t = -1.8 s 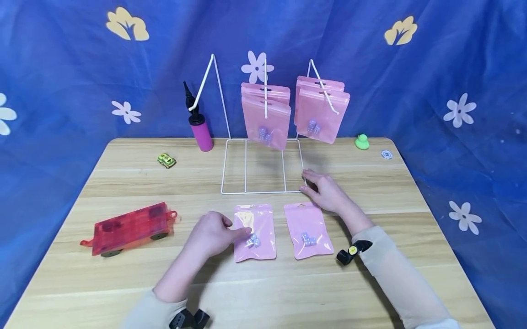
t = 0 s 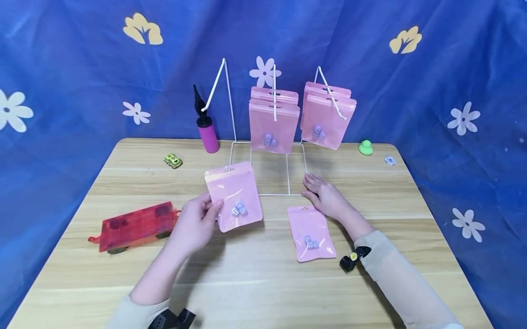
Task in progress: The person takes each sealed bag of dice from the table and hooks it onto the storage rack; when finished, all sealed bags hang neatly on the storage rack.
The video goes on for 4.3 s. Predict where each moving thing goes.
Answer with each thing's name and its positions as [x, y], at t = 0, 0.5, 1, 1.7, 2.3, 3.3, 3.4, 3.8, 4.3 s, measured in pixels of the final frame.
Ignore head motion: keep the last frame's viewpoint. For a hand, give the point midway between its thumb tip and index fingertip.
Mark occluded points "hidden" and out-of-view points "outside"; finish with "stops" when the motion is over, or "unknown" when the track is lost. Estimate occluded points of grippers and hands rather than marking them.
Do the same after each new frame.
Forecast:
pink sealed bag of dice: [235, 196] [214, 182] [200, 159] [203, 144] [205, 143] [215, 115] [216, 113] [216, 109] [220, 107]
left hand: [209, 202] [187, 189] [173, 163] [177, 146] [177, 147] [189, 118] [189, 116] [189, 112] [176, 129]

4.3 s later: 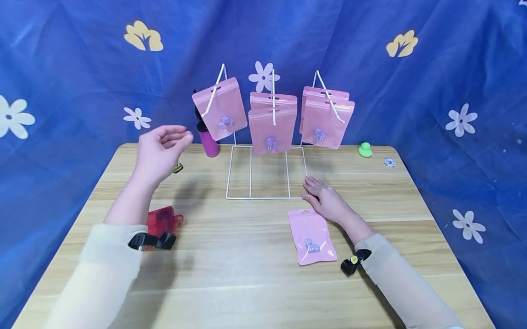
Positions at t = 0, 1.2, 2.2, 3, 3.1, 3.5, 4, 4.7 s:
pink sealed bag of dice: [312, 237] [312, 236] [307, 236] [261, 204] [255, 199] [229, 170] [211, 159] [206, 145]
left hand: [176, 133] [278, 238] [278, 237] [232, 214] [226, 208] [198, 183] [174, 167] [173, 150]

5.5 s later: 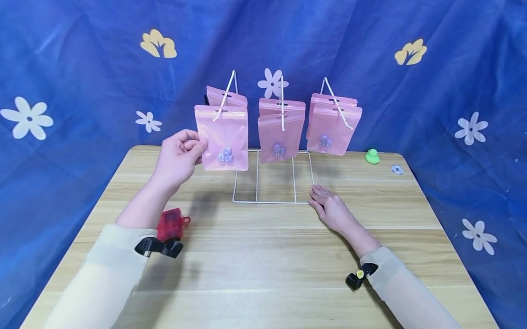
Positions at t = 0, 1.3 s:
pink sealed bag of dice: [223, 138] [222, 127]

